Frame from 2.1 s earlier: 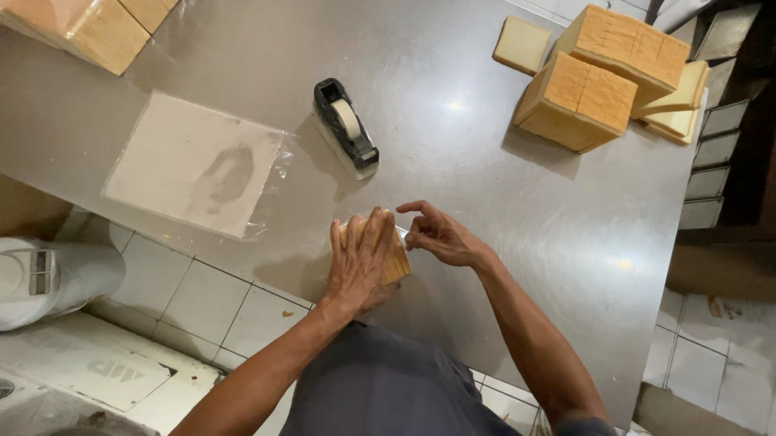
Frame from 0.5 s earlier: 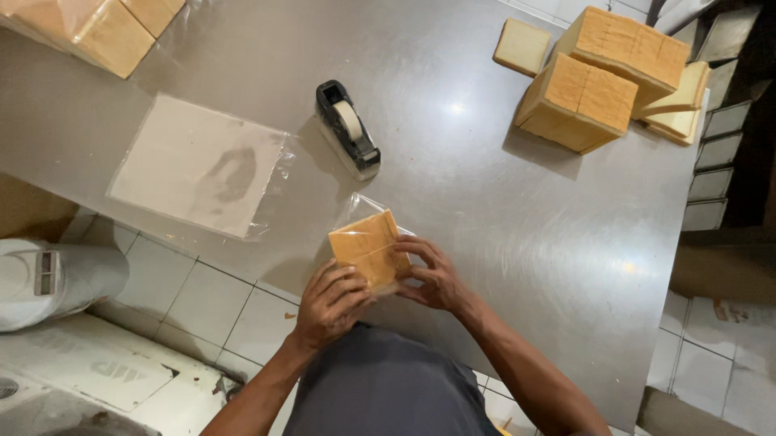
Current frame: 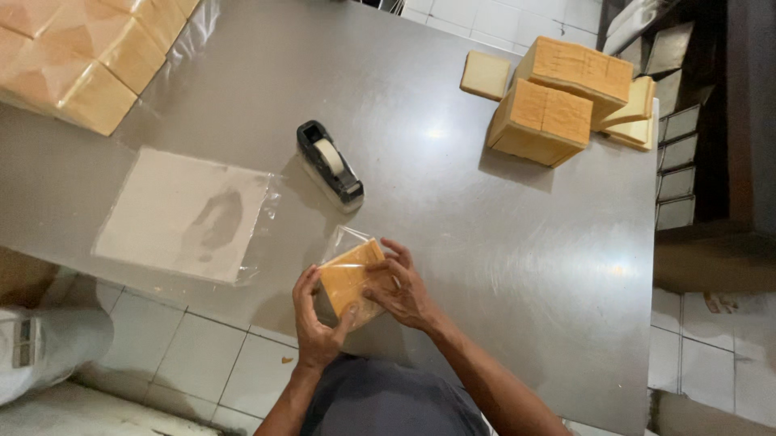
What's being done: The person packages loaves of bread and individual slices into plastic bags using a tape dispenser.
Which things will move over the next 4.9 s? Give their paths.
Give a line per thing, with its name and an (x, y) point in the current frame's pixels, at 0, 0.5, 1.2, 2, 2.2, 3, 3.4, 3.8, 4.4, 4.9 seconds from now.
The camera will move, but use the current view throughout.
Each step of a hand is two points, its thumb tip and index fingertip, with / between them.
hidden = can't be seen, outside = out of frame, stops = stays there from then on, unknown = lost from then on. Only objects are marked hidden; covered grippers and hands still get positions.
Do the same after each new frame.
plastic-wrapped pack of sliced bread: (356, 282) (361, 294) (360, 285) (361, 281) (359, 283) (357, 283) (354, 281) (355, 285) (357, 281) (353, 298)
left hand: (353, 313)/(319, 279) (365, 276)/(370, 254) (371, 310)/(365, 270) (368, 307)/(365, 270) (368, 307)/(365, 269) (366, 307)/(362, 273) (363, 306)/(345, 262) (364, 307)/(344, 268) (318, 298)/(306, 263) (382, 338)/(356, 293)
right hand: (365, 301)/(368, 278) (362, 300)/(362, 260) (354, 185)/(354, 185) (354, 205)/(350, 210) (353, 201)/(351, 207) (376, 285)/(375, 250) (363, 288)/(378, 284) (360, 300)/(388, 265) (397, 331)/(395, 319) (371, 321)/(366, 313)

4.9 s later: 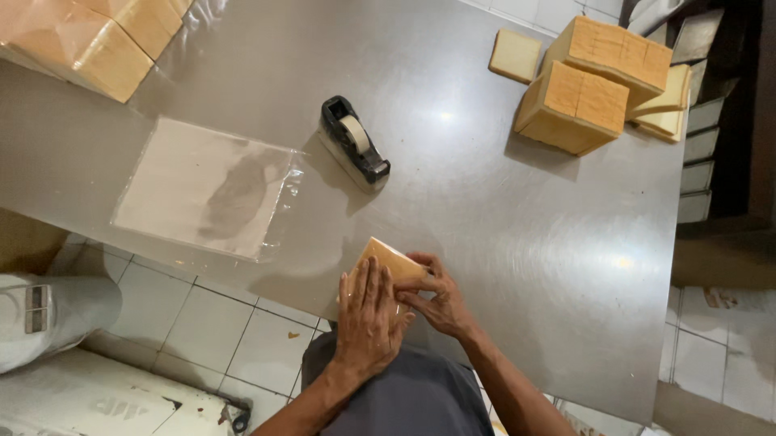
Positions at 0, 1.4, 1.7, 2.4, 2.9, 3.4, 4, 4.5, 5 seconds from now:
plastic-wrapped pack of sliced bread: (383, 279) (381, 277) (379, 274) (373, 272) (376, 283) (306, 217) (267, 56) outside outside
left hand: (414, 319)/(388, 273) (377, 287)/(390, 276) (386, 289)/(388, 288) (377, 294)/(358, 254) (389, 356)/(334, 284) (261, 213)/(249, 199) (263, 164)/(240, 129) (254, 193)/(248, 178) (217, 178)/(225, 184)
right hand: (401, 302)/(396, 294) (381, 186)/(377, 188) (378, 189)/(380, 191) (376, 276)/(386, 267) (393, 319)/(389, 253) (314, 242)/(318, 180) (246, 41)/(278, 51) outside (275, 138)/(280, 143)

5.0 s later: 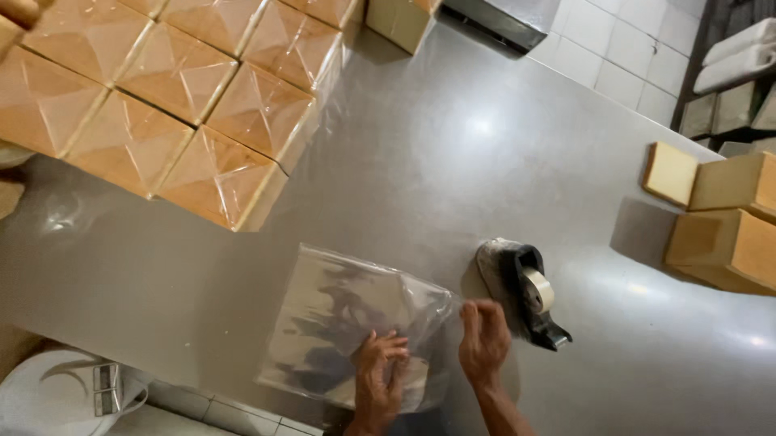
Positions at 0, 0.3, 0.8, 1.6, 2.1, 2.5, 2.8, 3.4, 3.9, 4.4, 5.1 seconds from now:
clear plastic bag: (354, 329) (354, 329) (354, 329) (377, 346) (451, 385) outside outside outside outside outside outside
left hand: (406, 363)/(409, 363) (423, 390)/(416, 363) (348, 359)/(317, 328) (365, 365)/(339, 331) (360, 363)/(332, 329) outside/(494, 389) outside/(590, 424) outside outside/(619, 433) outside outside
right hand: (465, 310)/(465, 311) (422, 360)/(437, 338) (421, 376)/(436, 334) (441, 375)/(461, 349) (537, 421)/(556, 399) outside outside outside outside outside outside

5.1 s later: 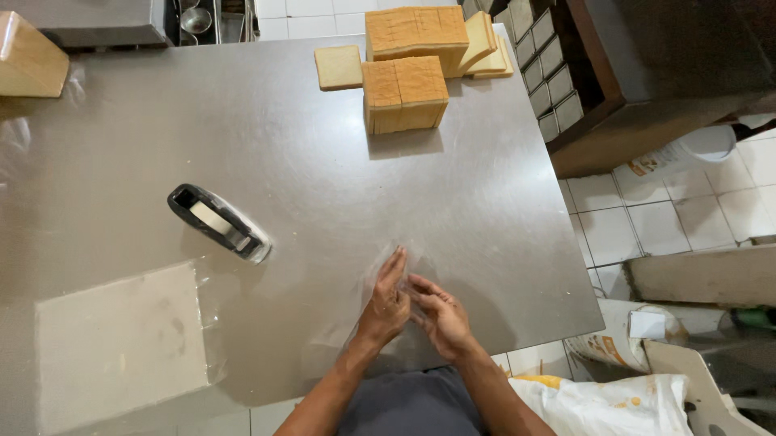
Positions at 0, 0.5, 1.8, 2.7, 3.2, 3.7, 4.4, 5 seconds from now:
clear plastic bag: (376, 315) (368, 308) (367, 290) (382, 248) (397, 263) (416, 281) (402, 294) (406, 292)
left hand: (404, 296)/(406, 258) (422, 325)/(441, 269) (433, 327)/(462, 309) (442, 307)/(464, 294) (461, 313)/(482, 307) (381, 262)/(341, 215) (364, 292)/(358, 227) (334, 269)/(370, 248)
right hand: (422, 301)/(410, 284) (412, 297)/(411, 290) (409, 255)/(375, 258) (431, 226)/(408, 216) (407, 220)/(392, 210) (399, 235)/(376, 221) (342, 281)/(340, 263) (343, 322)/(361, 294)

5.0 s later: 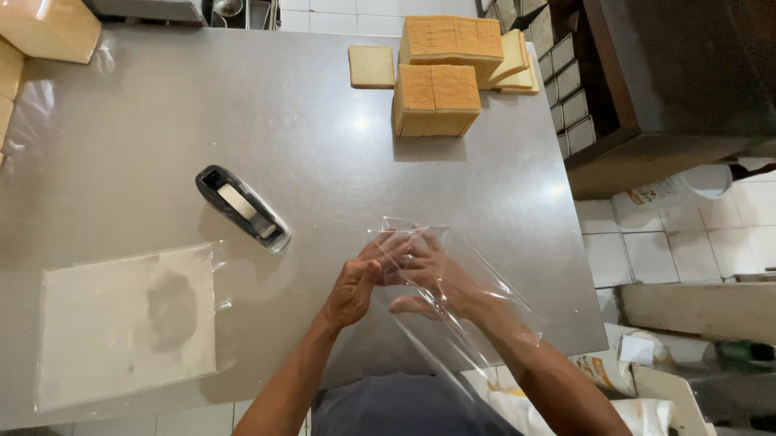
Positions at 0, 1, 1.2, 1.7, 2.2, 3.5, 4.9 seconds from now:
clear plastic bag: (446, 297) (418, 248) (404, 232) (363, 204) (350, 216) (388, 200) (393, 198)
small stack of bread slices: (513, 64) (513, 64) (513, 64) (513, 64) (518, 57) (520, 40) (517, 46)
left hand: (378, 268)/(412, 250) (428, 312)/(425, 288) (381, 278)/(397, 250) (385, 257)/(378, 245) (369, 272)/(366, 249) (410, 243)/(401, 230) (406, 242)/(396, 230)
right hand: (382, 321)/(396, 295) (381, 292)/(382, 226) (392, 287)/(375, 258) (550, 89)/(549, 88) (540, 54)/(534, 59) (535, 36)/(526, 39) (506, 53)/(516, 44)

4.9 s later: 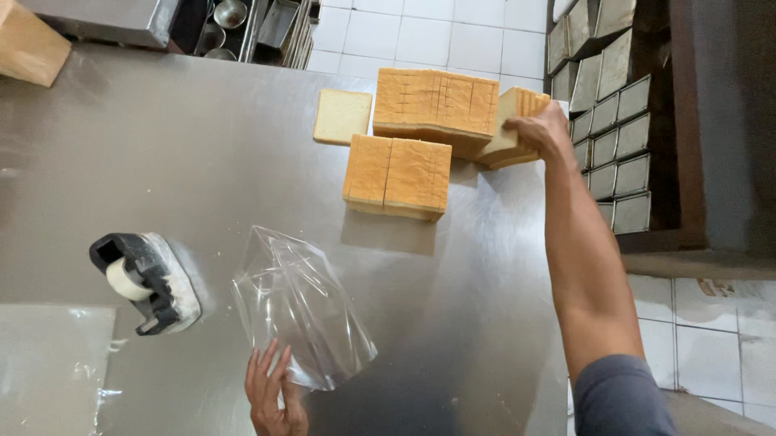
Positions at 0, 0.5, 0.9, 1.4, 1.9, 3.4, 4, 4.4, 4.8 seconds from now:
clear plastic bag: (299, 312) (243, 334) (231, 353) (232, 362) (149, 341) outside outside outside outside
small stack of bread slices: (519, 126) (458, 332) (317, 433) outside outside outside outside outside outside
left hand: (289, 382)/(290, 357) (283, 361)/(286, 333) (264, 389)/(278, 341) (276, 405)/(275, 374) (177, 412)/(204, 372) outside outside outside outside
right hand: (503, 132)/(519, 122) (460, 354)/(490, 331) outside/(341, 435) outside/(322, 424) outside/(375, 431) outside outside outside outside

